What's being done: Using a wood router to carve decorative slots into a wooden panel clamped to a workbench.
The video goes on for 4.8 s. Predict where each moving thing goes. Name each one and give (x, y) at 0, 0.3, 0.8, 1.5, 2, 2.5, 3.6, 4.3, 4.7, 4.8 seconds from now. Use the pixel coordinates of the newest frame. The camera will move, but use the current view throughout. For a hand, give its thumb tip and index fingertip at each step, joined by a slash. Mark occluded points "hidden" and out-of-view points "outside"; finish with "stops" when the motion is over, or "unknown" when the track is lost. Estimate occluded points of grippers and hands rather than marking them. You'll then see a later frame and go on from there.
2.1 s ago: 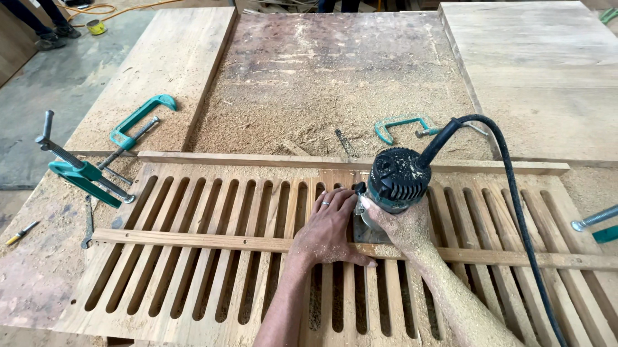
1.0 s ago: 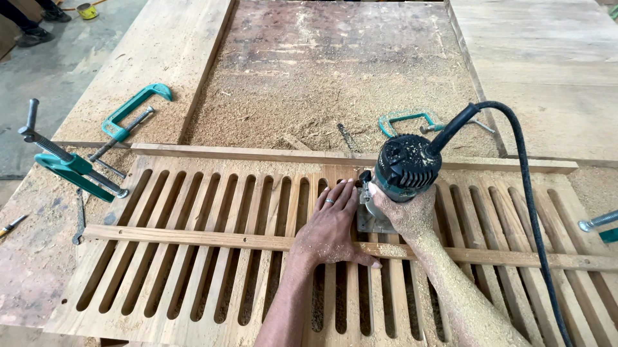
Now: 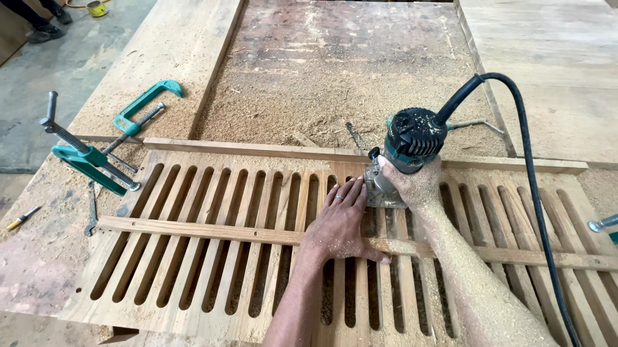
black and teal corded trim router: (408, 152) (409, 165) (410, 168) (408, 148) (408, 147) (408, 158) (405, 155) (402, 146) (404, 149) (404, 154)
left hand: (389, 264)/(367, 187) (354, 203)/(362, 171) (333, 183)/(349, 176) (373, 199)/(368, 170) (376, 198)/(370, 169) (371, 195)/(369, 176) (374, 207)/(368, 180) (374, 198)/(370, 173) (376, 202)/(373, 177) (375, 206)/(373, 181)
right hand: (374, 158)/(398, 135) (377, 170)/(407, 142) (374, 176)/(385, 160) (371, 158)/(401, 133) (366, 158)/(390, 135) (371, 170)/(403, 144) (369, 165)/(391, 141) (369, 154)/(393, 132) (374, 157)/(403, 132) (375, 161)/(404, 137)

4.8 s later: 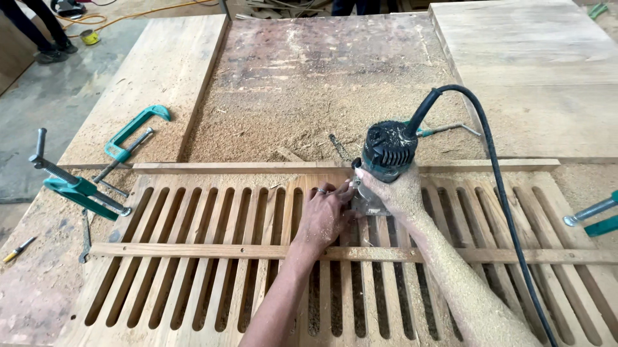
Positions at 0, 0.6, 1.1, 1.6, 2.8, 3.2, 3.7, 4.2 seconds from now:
black and teal corded trim router: (384, 163) (391, 190) (387, 172) (385, 180) (384, 189) (383, 162) (381, 155) (382, 155)
left hand: (360, 215)/(357, 190) (366, 236)/(360, 218) (391, 272)/(397, 246) (374, 267)/(346, 211) (385, 271)/(351, 201) (385, 270)/(350, 200) (384, 270)/(351, 201) (384, 269)/(355, 197)
right hand: (356, 172)/(383, 146) (361, 203)/(383, 177) (361, 181)/(374, 170) (359, 189)/(381, 167) (353, 193)/(388, 169) (349, 167)/(379, 145) (350, 159)/(381, 136) (349, 161)/(379, 138)

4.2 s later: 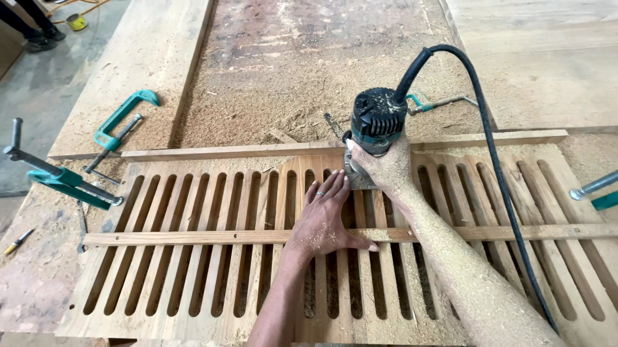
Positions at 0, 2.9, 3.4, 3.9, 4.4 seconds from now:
black and teal corded trim router: (375, 133) (398, 171) (393, 157) (387, 131) (389, 144)
left hand: (377, 250)/(348, 178) (238, 324)/(224, 296) (339, 200)/(336, 171) (356, 186)/(350, 162) (359, 182)/(359, 174)
right hand: (340, 140)/(372, 115) (366, 182)/(388, 159) (351, 165)/(384, 142) (353, 140)/(385, 117) (355, 149)/(393, 120)

